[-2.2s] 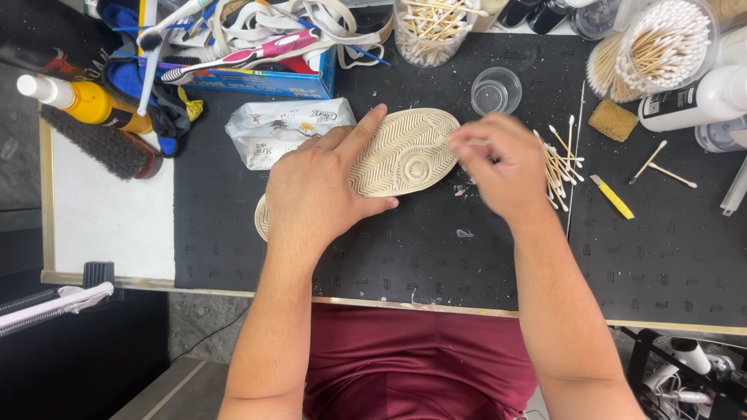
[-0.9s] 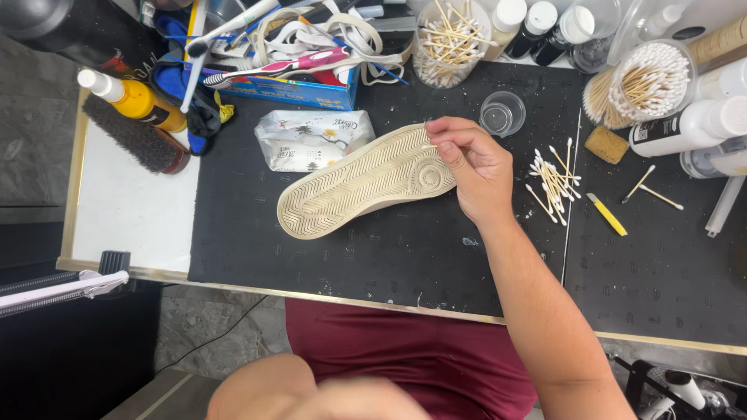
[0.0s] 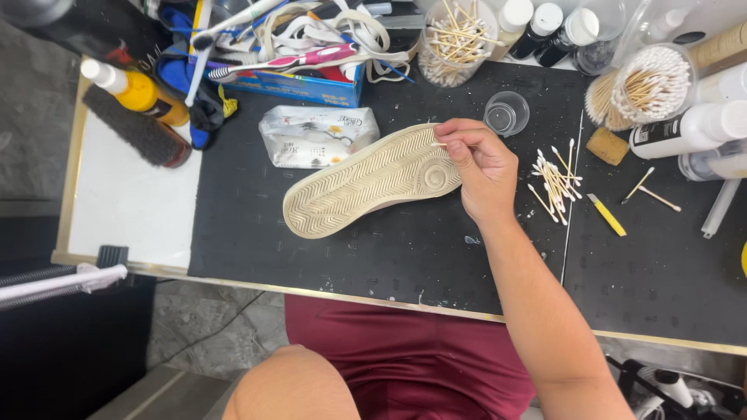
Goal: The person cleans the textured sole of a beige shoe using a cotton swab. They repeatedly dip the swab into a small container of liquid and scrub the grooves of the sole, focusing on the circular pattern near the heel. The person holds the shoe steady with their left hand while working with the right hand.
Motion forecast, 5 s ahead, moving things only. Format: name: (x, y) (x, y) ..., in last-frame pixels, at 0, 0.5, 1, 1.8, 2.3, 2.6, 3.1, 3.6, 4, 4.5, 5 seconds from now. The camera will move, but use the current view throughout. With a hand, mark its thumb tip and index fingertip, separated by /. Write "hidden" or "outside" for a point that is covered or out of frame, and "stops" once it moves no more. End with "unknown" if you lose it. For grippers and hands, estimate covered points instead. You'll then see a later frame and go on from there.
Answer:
beige shoe: (376, 178) (375, 180) (384, 169) (388, 182) (383, 169) stops
wooden cotton swab: (451, 144) (447, 143) (472, 135) (524, 122) (466, 168) (460, 163) (462, 169) (465, 170) (461, 166) stops
left hand: (384, 349)/(386, 314) (376, 299)/(373, 256) (424, 219)/(397, 117) (418, 215)/(404, 129) (418, 208)/(396, 116) (419, 205)/(402, 113) stops
right hand: (453, 144)/(450, 141) (448, 143)/(444, 139) (467, 135)/(465, 130) (513, 121)/(519, 122) (461, 174)/(458, 167) (455, 171)/(456, 165) stops

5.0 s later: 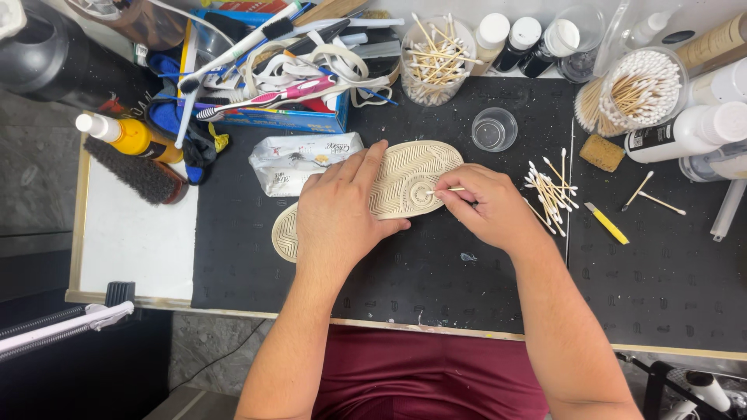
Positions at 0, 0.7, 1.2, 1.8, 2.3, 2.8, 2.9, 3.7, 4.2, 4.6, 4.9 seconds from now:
wooden cotton swab: (446, 190) (442, 190) (438, 189) (443, 190) (442, 189) (443, 190) (443, 194) (448, 189) (448, 186) (452, 192) (474, 157)
right hand: (440, 195)/(439, 187) (435, 195)/(435, 188) (433, 197)/(433, 189) (436, 196)/(435, 188) (436, 197)/(435, 189) (437, 199)/(437, 192) (435, 200)/(436, 194) (440, 197)/(440, 188) (441, 195)/(442, 187) (443, 197)/(443, 191) (455, 160)/(455, 155)

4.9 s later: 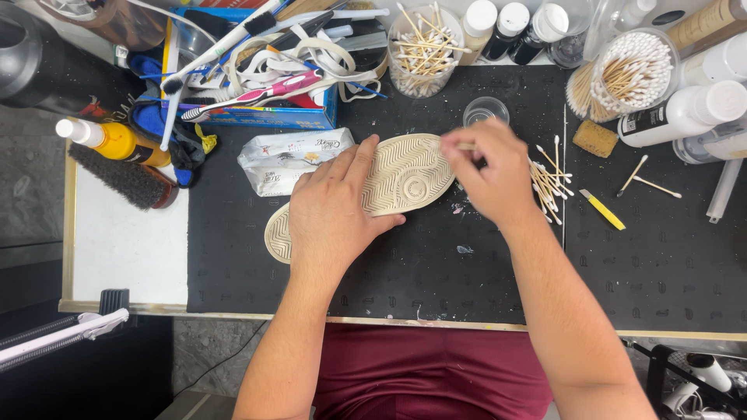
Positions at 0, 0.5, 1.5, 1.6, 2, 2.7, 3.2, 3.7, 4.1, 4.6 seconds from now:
wooden cotton swab: (462, 146) (498, 164) (573, 202) stops
wooden cotton swab: hidden hidden (593, 129) (575, 119) (560, 124) (502, 115) (455, 171) (447, 176) (448, 180) (495, 108)
right hand: (446, 150)/(446, 144) (542, 119)/(547, 104) (575, 132)/(588, 131) (560, 123)/(570, 124) (542, 125)/(553, 117) (490, 117)/(497, 115) (450, 177)/(448, 170) (440, 182)/(441, 176) (442, 187)/(440, 182) (492, 113)/(494, 110)

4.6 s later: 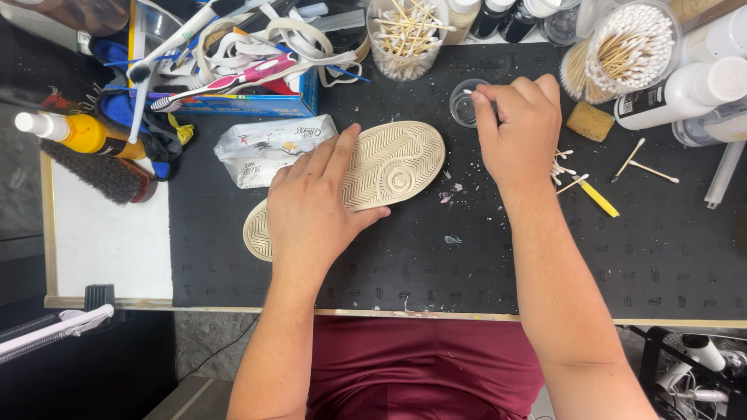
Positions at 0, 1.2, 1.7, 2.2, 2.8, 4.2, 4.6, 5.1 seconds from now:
wooden cotton swab: (481, 94) (431, 170) (433, 169) (436, 173) (432, 168) (416, 174) (418, 171) (423, 167)
right hand: (479, 99)/(480, 96) (423, 174)/(423, 169) (422, 175)/(423, 170) (425, 179)/(423, 175) (421, 173)/(420, 167) (413, 180)/(409, 171) (415, 174)/(412, 166) (414, 174)/(413, 165)

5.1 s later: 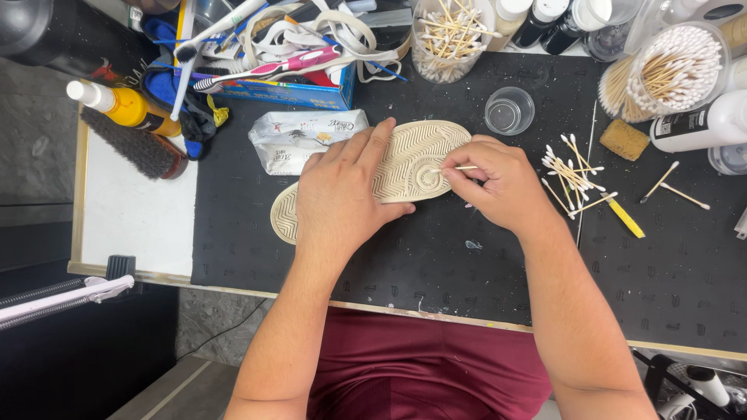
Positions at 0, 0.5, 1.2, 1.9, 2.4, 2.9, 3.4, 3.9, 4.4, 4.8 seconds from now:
beige shoe: (371, 177) (371, 178) (373, 179) (370, 186) (362, 190) (363, 182) (366, 182) (363, 172) stops
wooden cotton swab: (455, 168) (454, 171) (456, 172) (523, 147) (520, 143) (541, 122) (523, 108) (435, 184) stops
left hand: (408, 217)/(386, 117) (411, 217)/(386, 117) (409, 219)/(388, 119) (396, 231)/(378, 128) (386, 234)/(382, 134) (394, 221)/(383, 128) (400, 224)/(387, 125) (401, 211)/(370, 109) stops
right hand: (445, 174)/(445, 165) (445, 177)/(442, 168) (447, 180)/(445, 173) (529, 146)/(530, 145) (514, 139)/(519, 137) (528, 117)/(534, 123) (505, 106)/(520, 106) (431, 189)/(430, 183) (425, 189)/(426, 181) (425, 189)/(424, 183)

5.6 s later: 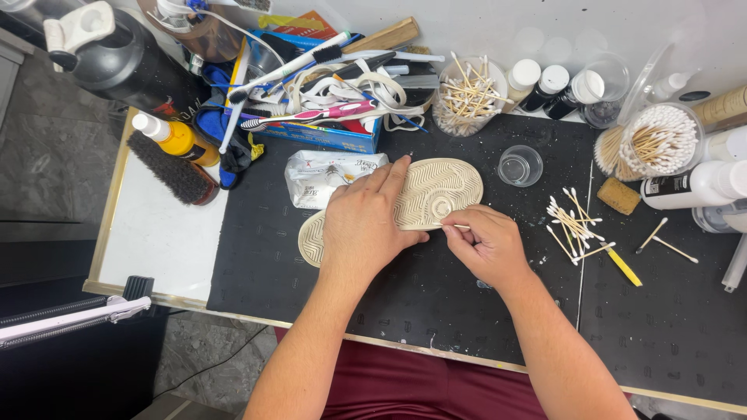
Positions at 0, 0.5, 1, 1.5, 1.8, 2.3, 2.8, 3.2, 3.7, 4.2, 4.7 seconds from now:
wooden cotton swab: (453, 226) (448, 222) (446, 221) (445, 221) (517, 172) (522, 163) (444, 218) stops
right hand: (446, 228)/(446, 221) (442, 225)/(441, 218) (441, 224)/(441, 215) (442, 225)/(440, 216) (509, 174)/(513, 172) (510, 167)/(515, 166) (440, 224)/(441, 216) stops

